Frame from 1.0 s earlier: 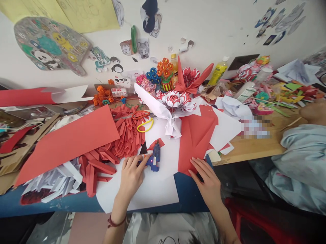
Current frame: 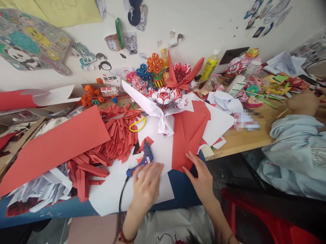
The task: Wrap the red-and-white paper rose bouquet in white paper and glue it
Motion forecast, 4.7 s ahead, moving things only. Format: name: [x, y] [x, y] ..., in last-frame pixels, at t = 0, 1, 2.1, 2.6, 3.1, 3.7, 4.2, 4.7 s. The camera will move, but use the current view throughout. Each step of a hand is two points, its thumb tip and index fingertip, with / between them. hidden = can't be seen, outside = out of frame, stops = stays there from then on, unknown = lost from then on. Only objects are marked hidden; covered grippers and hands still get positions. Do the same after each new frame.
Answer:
folded red paper wrapper: [189, 134] [189, 138] [228, 127] hidden outside outside [124, 36] [129, 52]
left hand: [157, 174]/[164, 164] [177, 169]/[181, 162] [210, 153]/[210, 149] [138, 108]/[141, 102] [132, 94]/[133, 94] [138, 97]/[137, 103] [138, 106]/[139, 110] [130, 114]/[132, 129]
right hand: [186, 167]/[189, 154] [190, 165]/[190, 172] [259, 150]/[245, 127] [154, 16]/[154, 7] [128, 38]/[128, 32] [128, 47]/[129, 31] [138, 48]/[134, 57] [147, 45]/[143, 53]

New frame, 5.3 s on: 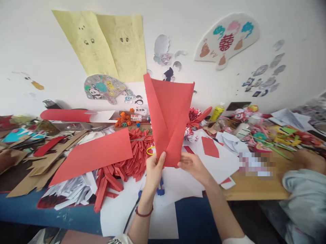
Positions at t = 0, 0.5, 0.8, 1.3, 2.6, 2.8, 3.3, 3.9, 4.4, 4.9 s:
folded red paper wrapper: [169, 119] [256, 137] [229, 152] [218, 156] [230, 168] stops
large red paper sheet: [96, 154] [96, 154] [96, 154] [96, 154] [241, 197] [223, 199] [213, 187] [206, 175] [204, 170] [204, 173]
left hand: [166, 152]/[167, 160] [160, 168]/[164, 170] [147, 168]/[150, 169] [126, 165]/[128, 164] [200, 199]/[206, 197] [190, 194]/[198, 190] [192, 186]/[185, 176] [189, 182]/[184, 169] [198, 191]/[199, 176] [193, 206]/[204, 184]
right hand: [177, 162]/[172, 154] [232, 162]/[230, 170] [228, 170]/[229, 179] [227, 170]/[227, 173] [256, 197]/[247, 193] [265, 203]/[240, 196] [227, 181]/[232, 173] [227, 200]/[241, 186] [218, 188]/[220, 173] [213, 187]/[222, 174]

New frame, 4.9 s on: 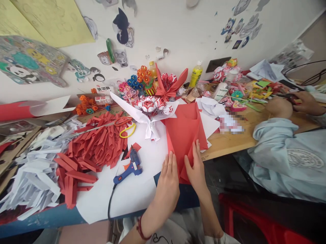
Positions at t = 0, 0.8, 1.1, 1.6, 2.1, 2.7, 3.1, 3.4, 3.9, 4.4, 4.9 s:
left hand: [169, 178]/[177, 156] [183, 153]/[181, 142] [182, 153]/[181, 142] [180, 152]/[179, 140] [179, 151]/[178, 138] [180, 127]/[171, 119] [180, 147]/[175, 135] [180, 179]/[178, 162] [202, 147]/[201, 138] [201, 133]/[197, 123] [202, 132]/[198, 122]
right hand: [187, 156]/[195, 141] [187, 154]/[187, 141] [190, 154]/[186, 142] [189, 152]/[186, 140] [182, 154]/[185, 141] [181, 154]/[184, 141] [184, 154]/[184, 142] [183, 154]/[184, 141] [186, 148]/[185, 137] [183, 156]/[183, 146] [182, 162]/[186, 149]

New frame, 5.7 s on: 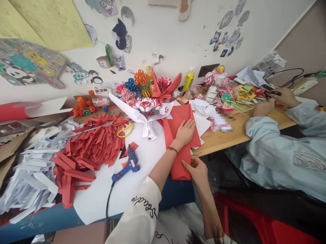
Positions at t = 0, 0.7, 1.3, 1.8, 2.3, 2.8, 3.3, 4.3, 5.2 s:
blue hot glue gun: [130, 163] [130, 163] [130, 163] [129, 163] [126, 165] [124, 165] [91, 171] [120, 167] [143, 169]
large red paper sheet: [180, 146] [197, 139] [138, 101] [182, 120] [173, 133] [165, 137] [165, 137] [172, 143] [167, 136]
left hand: [194, 128]/[196, 123] [156, 164]/[174, 155] [135, 128]/[135, 125] [124, 171]/[120, 162] [120, 177]/[120, 163] [120, 175]/[120, 163] [89, 181]/[101, 172] [112, 178]/[125, 170] [137, 175]/[140, 180]
right hand: [182, 160]/[186, 159] [201, 164]/[205, 160] [144, 127]/[147, 122] [177, 145]/[183, 139] [169, 157]/[176, 165] [130, 143]/[134, 148] [129, 144]/[135, 148] [173, 150]/[184, 146] [169, 152]/[170, 153]

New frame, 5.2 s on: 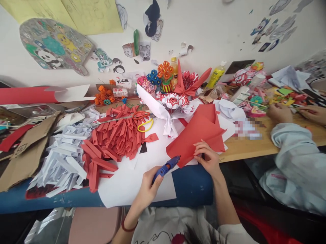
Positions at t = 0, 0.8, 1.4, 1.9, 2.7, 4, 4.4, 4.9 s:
blue hot glue gun: [166, 168] [166, 168] [162, 171] [159, 174] [159, 177] [167, 166] [167, 166] [164, 178]
left hand: [162, 174]/[163, 178] [164, 173]/[165, 177] [155, 180]/[158, 172] [153, 185]/[156, 173] [150, 189]/[154, 177] [165, 170]/[164, 179] [165, 172]/[165, 178] [157, 191]/[157, 174]
right hand: [195, 155]/[195, 155] [195, 156]/[195, 156] [193, 154]/[191, 152] [192, 159]/[178, 156] [192, 158]/[184, 157] [191, 156]/[187, 149] [191, 156]/[187, 149] [193, 150]/[185, 139]

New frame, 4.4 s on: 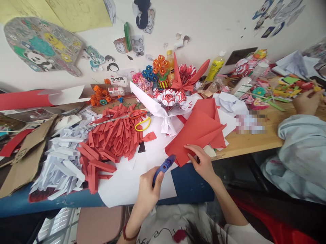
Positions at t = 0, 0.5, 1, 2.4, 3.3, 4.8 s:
blue hot glue gun: [165, 166] [162, 179] [150, 178] [154, 176] [147, 155] [149, 153]
left hand: [163, 172]/[163, 178] [155, 192]/[155, 175] [142, 192]/[142, 176] [147, 189]/[147, 174] [143, 164]/[141, 154] [186, 178]/[187, 162]
right hand: [190, 154]/[185, 147] [192, 148]/[184, 137] [189, 149]/[180, 151] [183, 154]/[174, 148] [181, 158]/[172, 153] [191, 149]/[183, 146]

